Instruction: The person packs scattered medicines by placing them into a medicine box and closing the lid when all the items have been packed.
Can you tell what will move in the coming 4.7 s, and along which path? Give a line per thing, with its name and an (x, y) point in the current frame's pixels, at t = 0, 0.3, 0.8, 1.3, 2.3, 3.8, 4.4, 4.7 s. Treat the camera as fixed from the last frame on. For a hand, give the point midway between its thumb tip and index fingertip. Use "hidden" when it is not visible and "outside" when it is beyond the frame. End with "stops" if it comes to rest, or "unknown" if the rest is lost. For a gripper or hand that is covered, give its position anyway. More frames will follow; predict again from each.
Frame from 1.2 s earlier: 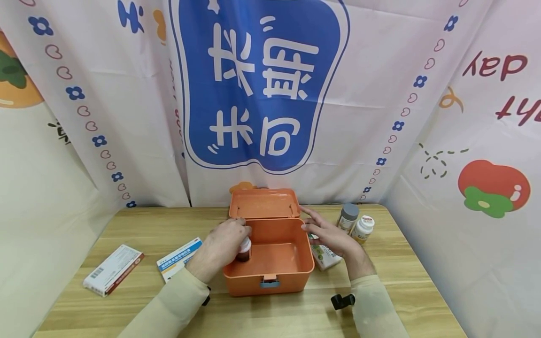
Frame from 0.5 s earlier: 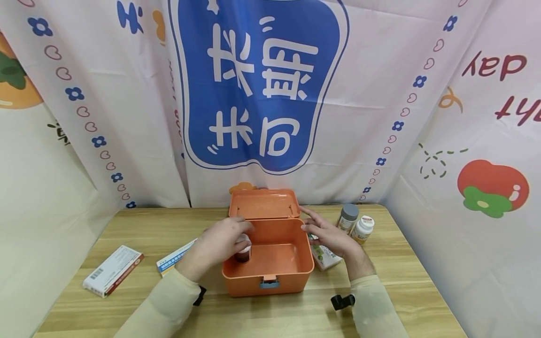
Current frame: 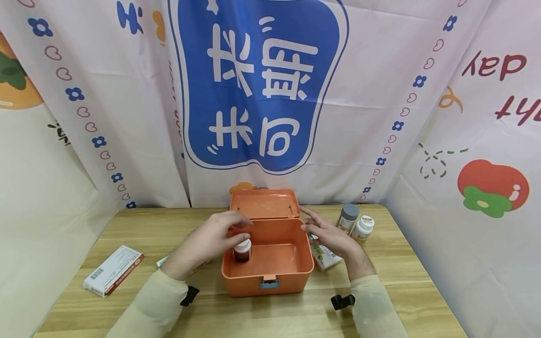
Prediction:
left hand: (243, 232) (239, 227) (226, 223) (213, 224) (200, 231) (196, 250) stops

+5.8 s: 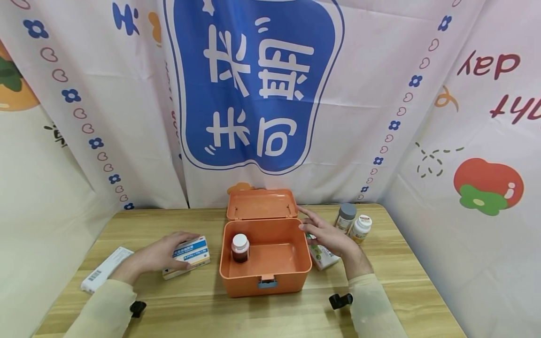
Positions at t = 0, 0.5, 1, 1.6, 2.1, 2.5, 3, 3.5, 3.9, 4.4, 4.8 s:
blue and white medicine carton: (186, 256) (185, 257) (185, 253) (187, 243) (190, 237) (192, 233) (199, 229) (208, 228) (217, 228) (230, 228) (238, 227)
left hand: (189, 251) (187, 252) (186, 249) (188, 240) (189, 235) (192, 230) (198, 228) (208, 227) (216, 227) (229, 226) (238, 227)

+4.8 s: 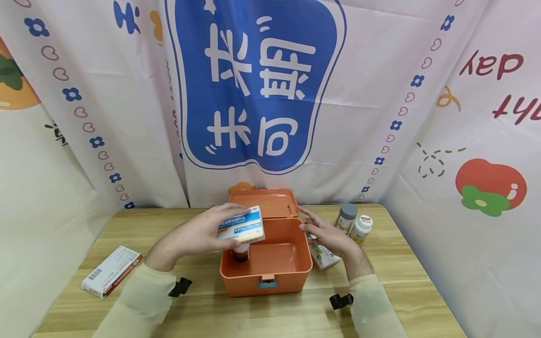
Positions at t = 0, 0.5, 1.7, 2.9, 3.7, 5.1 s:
blue and white medicine carton: (239, 227) (250, 232) (256, 249) (260, 259) (265, 263) (264, 266)
left hand: (239, 227) (249, 230) (256, 248) (259, 260) (265, 266) (264, 270)

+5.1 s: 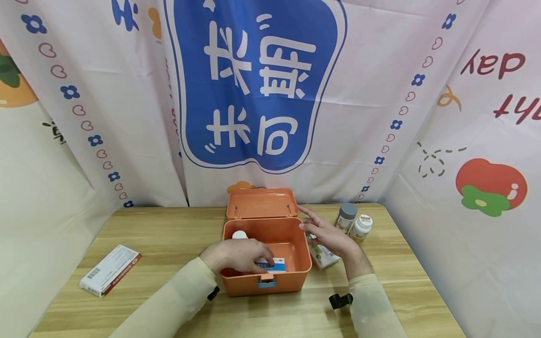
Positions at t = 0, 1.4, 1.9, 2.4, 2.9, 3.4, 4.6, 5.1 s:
left hand: (263, 270) (262, 256) (255, 245) (246, 234) (232, 228) (216, 223) (175, 215) (162, 215)

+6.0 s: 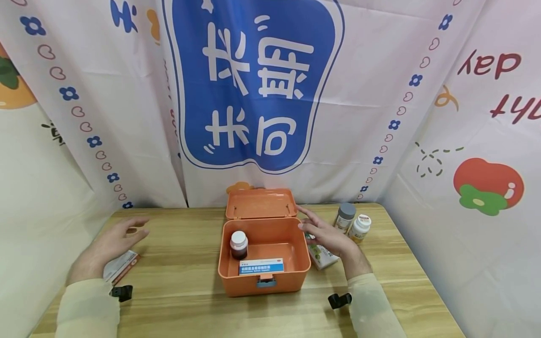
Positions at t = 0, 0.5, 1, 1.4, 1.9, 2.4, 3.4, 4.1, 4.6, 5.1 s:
red and white medicine carton: (118, 268) (118, 268) (118, 268) (116, 272) (116, 271) (129, 267) (152, 254) (168, 247) stops
left hand: (143, 224) (133, 233) (132, 241) (134, 246) (134, 251) (147, 248) (170, 242) (184, 240) (181, 235) (173, 239)

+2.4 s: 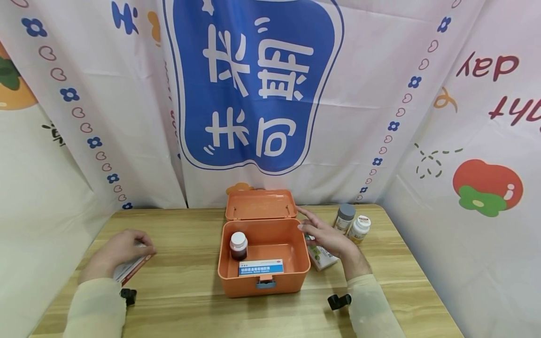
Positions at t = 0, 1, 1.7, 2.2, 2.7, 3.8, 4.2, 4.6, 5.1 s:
red and white medicine carton: (129, 268) (152, 254) (168, 248) (167, 248) (167, 245) (168, 243) (171, 238) (174, 233) (183, 227)
left hand: (147, 249) (170, 243) (184, 241) (181, 236) (173, 239) (171, 239) (172, 233) (176, 229) (184, 223)

